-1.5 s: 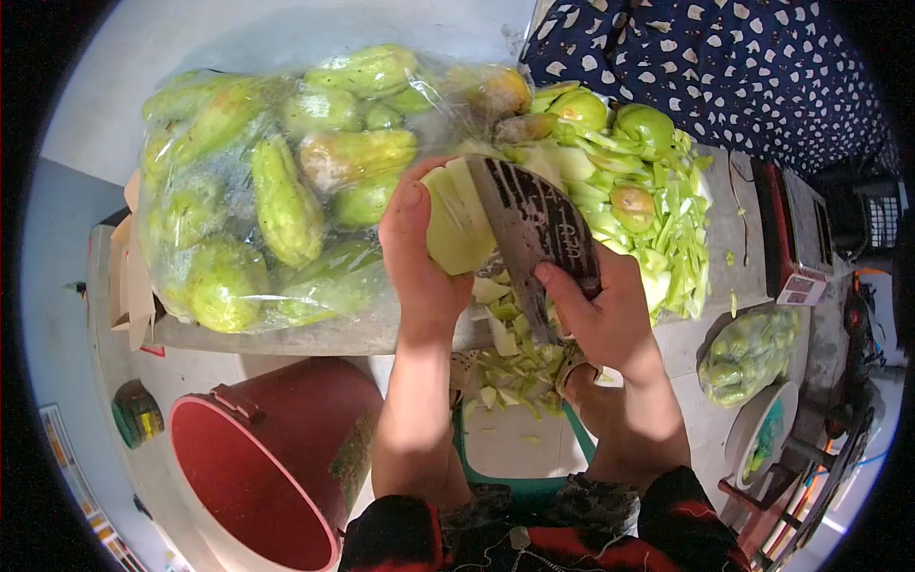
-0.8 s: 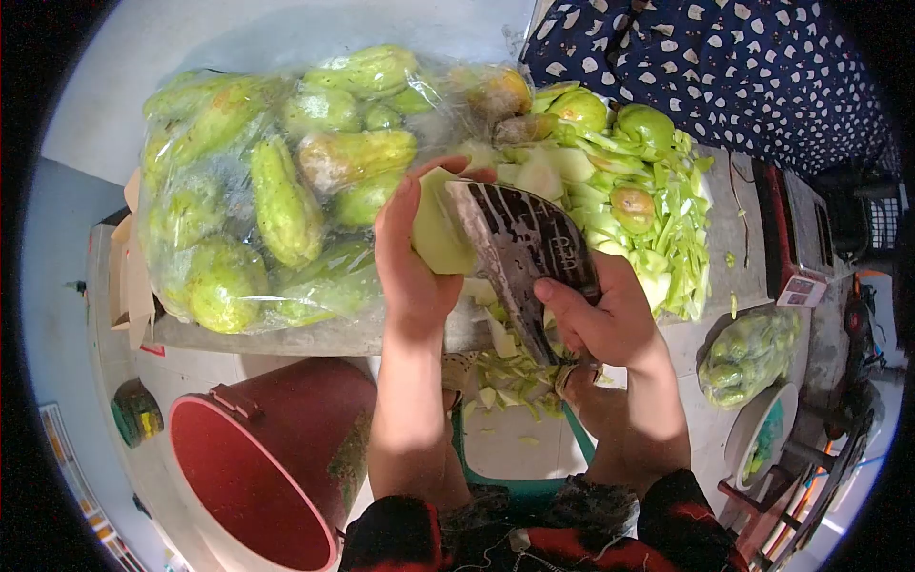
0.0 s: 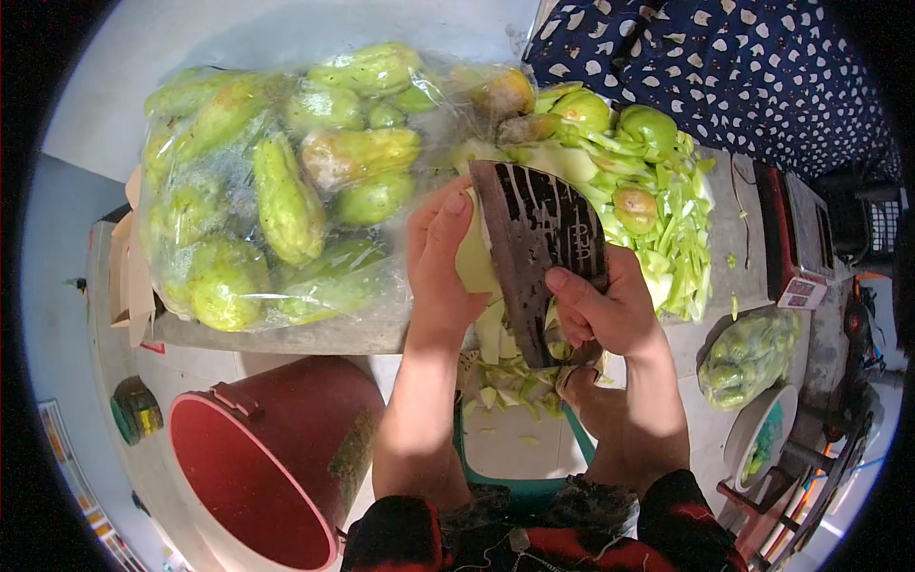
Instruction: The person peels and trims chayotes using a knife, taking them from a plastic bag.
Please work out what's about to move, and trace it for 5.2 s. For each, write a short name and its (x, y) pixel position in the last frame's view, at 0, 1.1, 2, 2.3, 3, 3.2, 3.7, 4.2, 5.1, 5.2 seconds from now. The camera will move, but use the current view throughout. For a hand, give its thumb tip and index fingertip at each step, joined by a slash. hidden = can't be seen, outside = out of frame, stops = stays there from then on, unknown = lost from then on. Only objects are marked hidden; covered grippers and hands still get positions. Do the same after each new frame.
cleaver with dark patterned blade: (540, 243) (614, 190) (650, 180) (747, 179) (750, 181) (750, 178) (754, 181) (735, 174) (732, 175) (738, 181)
peeled pale chayote piece: (476, 246) (437, 212) (437, 220) (263, 333) hidden hidden hidden hidden hidden hidden
large clear plastic bag of chayotes: (295, 196) (295, 196) (295, 196) (295, 196) (295, 196) (295, 196) (291, 190) (275, 183) stops
left hand: (441, 193)/(493, 173) (395, 187)/(434, 166) (421, 193)/(437, 156) (242, 324)/(242, 266) (284, 431)/(264, 410) (437, 325)/(432, 279) (328, 148)/(330, 151) (381, 200)/(384, 113) (153, 103)/(153, 97) (158, 97)/(155, 94)
right hand: (552, 276)/(558, 295) (607, 233)/(609, 218) (639, 223)/(640, 230) (733, 209)/(731, 224) (742, 214)/(739, 234) (737, 215)/(735, 233) (739, 220)/(739, 237) (720, 217)/(722, 233) (716, 223)/(720, 239) (723, 227)/(726, 241)

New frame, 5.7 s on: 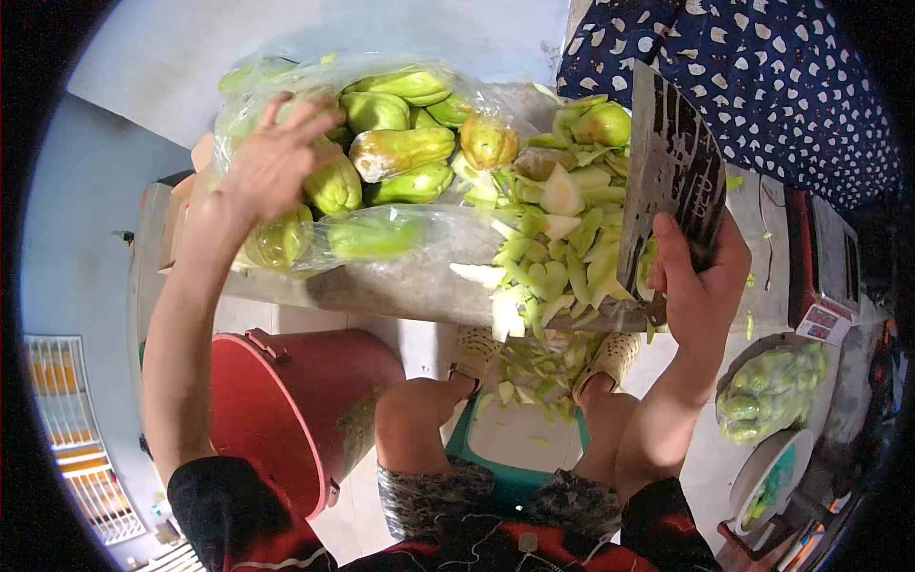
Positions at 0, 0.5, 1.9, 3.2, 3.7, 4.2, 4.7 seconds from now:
cleaver with dark patterned blade: (673, 169) (693, 174) (697, 179) (642, 183) (617, 235) (562, 294) (663, 237)
large green chayote: (329, 179) (347, 177) (507, 165) (537, 206) (506, 201) (558, 221) (549, 236)
left hand: (296, 162)/(348, 126) (323, 215)/(334, 159) (467, 241)/(472, 165) (559, 256)/(534, 168) (542, 262)/(533, 164) (578, 249)/(567, 174) (578, 286)/(563, 197)
right hand: (662, 216)/(672, 216) (684, 222)/(693, 221) (685, 234)/(702, 239) (656, 243)/(671, 230) (643, 305)/(650, 291) (605, 332)/(611, 335) (666, 261)/(674, 250)

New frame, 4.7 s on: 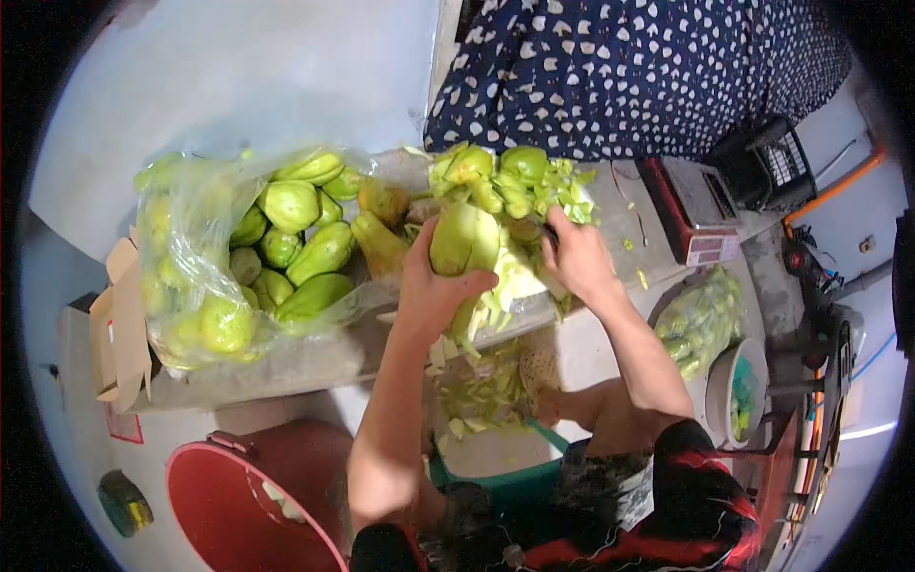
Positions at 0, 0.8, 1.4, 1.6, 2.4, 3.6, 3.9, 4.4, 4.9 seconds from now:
cleaver with dark patterned blade: (540, 229) (523, 230) (542, 213) (549, 190) (561, 216) (500, 264) (499, 259) (518, 246) (524, 229)
large green chayote: (465, 243) (469, 221) (468, 227) (457, 226) (507, 234) (470, 223) (470, 221) (478, 239) (478, 236)
left hand: (494, 273)/(462, 221) (492, 258)/(459, 200) (483, 271)/(457, 202) (434, 226)/(454, 198) (488, 227)/(506, 205) (447, 210)/(475, 204) stops
right hand: (549, 245)/(551, 234) (554, 259)/(561, 250) (551, 231)/(558, 223) (564, 225)/(575, 222) (575, 247)/(584, 247) (531, 285)/(532, 268) (531, 282)/(533, 266) (545, 276)/(548, 253) (546, 259)/(549, 243)

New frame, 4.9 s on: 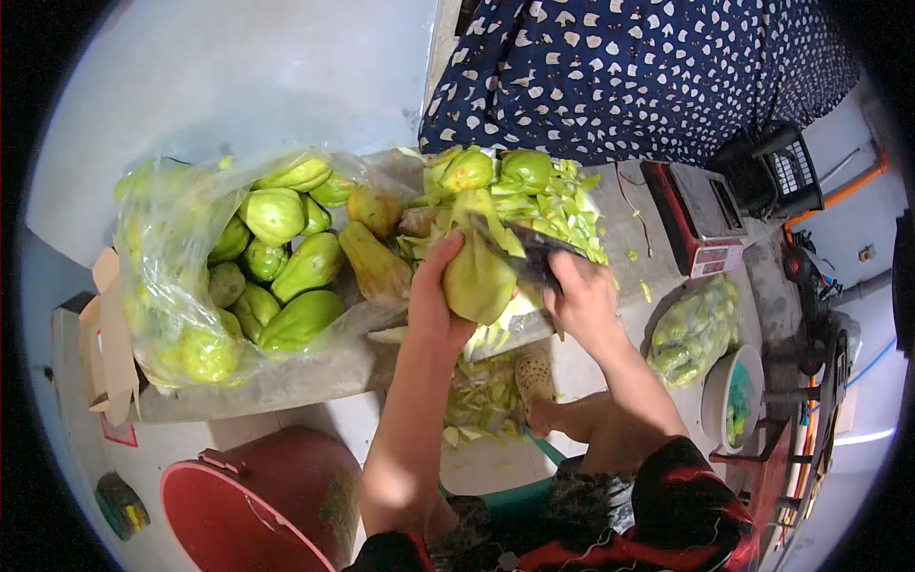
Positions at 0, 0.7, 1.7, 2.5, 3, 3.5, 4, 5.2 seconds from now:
cleaver with dark patterned blade: (529, 250) (507, 281) (519, 262) (523, 253) (514, 263) (505, 279) (507, 290) (495, 308)
large green chayote: (478, 260) (450, 248) (468, 263) (451, 251) (447, 250) (445, 248) (450, 249) (442, 249)
left hand: (446, 235)/(479, 225) (415, 231)/(450, 218) (434, 239)/(463, 225) (409, 232)/(450, 215) (408, 227)/(454, 212) (409, 230)/(445, 214) (416, 232)/(450, 217) (404, 232)/(440, 221)
right hand: (552, 283)/(555, 269) (541, 312)/(544, 292) (549, 302)/(558, 287) (551, 283)/(558, 273) (545, 292)/(551, 277) (532, 309)/(537, 290) (538, 310)/(546, 298) (526, 320)/(533, 307)

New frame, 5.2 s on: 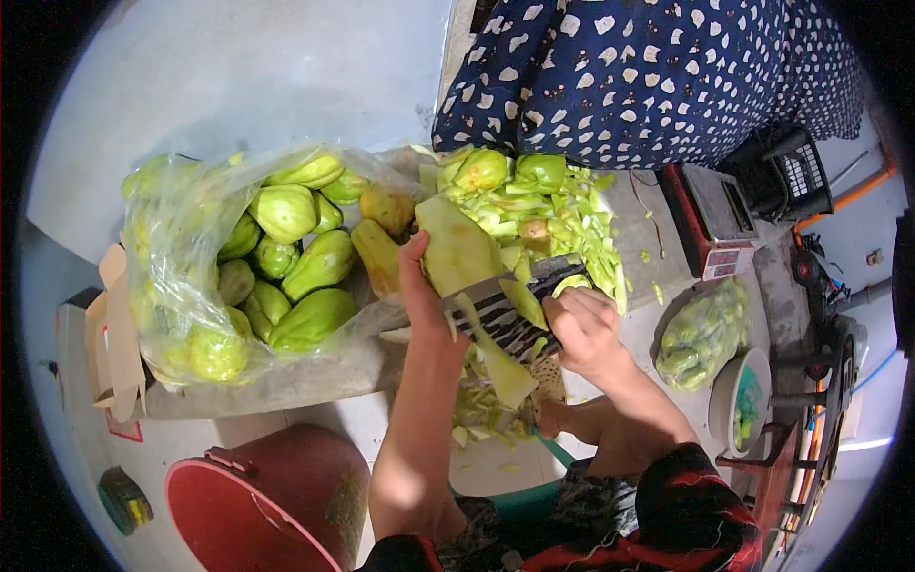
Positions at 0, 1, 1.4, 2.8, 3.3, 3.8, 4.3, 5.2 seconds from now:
cleaver with dark patterned blade: (512, 309) (529, 272) (546, 220) (505, 310) (505, 308) (518, 299) (527, 271) (512, 306)
large green chayote: (459, 249) (469, 263) (486, 272) (450, 255) (454, 257) (452, 258) (463, 263) (446, 254)
left hand: (421, 230)/(458, 220) (429, 241)/(473, 222) (442, 249)/(497, 229) (408, 240)/(449, 220) (415, 246)/(450, 229) (416, 244)/(448, 221) (427, 245)/(462, 222) (402, 245)/(448, 216)
right hand: (543, 322)/(551, 308) (556, 307)/(569, 294) (565, 265)/(576, 259) (536, 324)/(548, 320) (537, 315)/(546, 317) (551, 318)/(553, 300) (555, 311)/(569, 292) (548, 316)/(555, 305)

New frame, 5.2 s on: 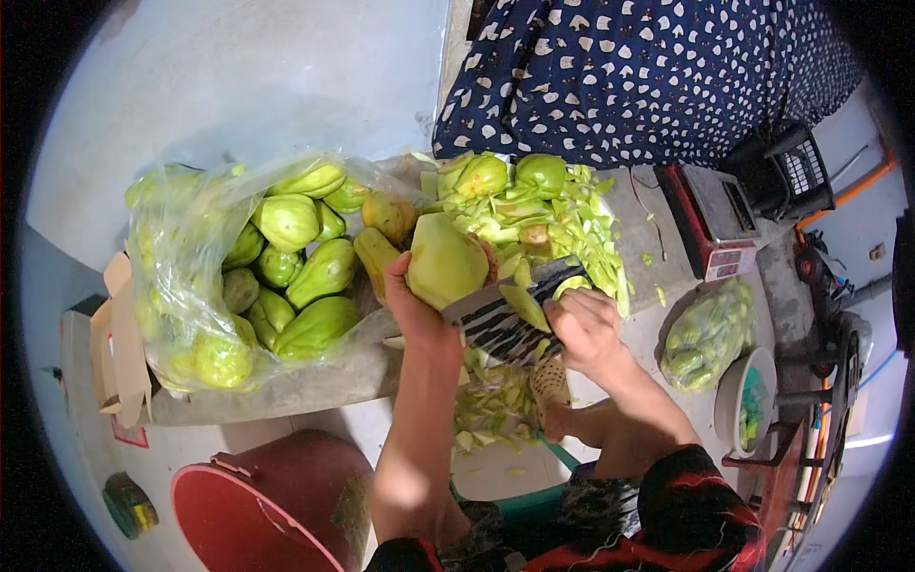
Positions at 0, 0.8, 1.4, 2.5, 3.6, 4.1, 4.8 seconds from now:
cleaver with dark patterned blade: (512, 312) (505, 314) (512, 309) (528, 285) (514, 299) (523, 282) (549, 249)
large green chayote: (446, 262) (459, 262) (452, 262) (462, 272) (455, 257) (452, 262) (465, 263)
left hand: (402, 253)/(447, 223) (418, 263)/(465, 229) (411, 260)/(459, 221) (418, 261)/(468, 217) (410, 240)/(457, 219) (410, 240)/(450, 218) (428, 237)/(466, 219)
right hand: (548, 322)/(554, 310) (543, 323)/(550, 318) (550, 324)/(553, 307) (549, 317)/(564, 295) (548, 312)/(553, 299) (546, 311)/(556, 287) (558, 274)/(573, 270)

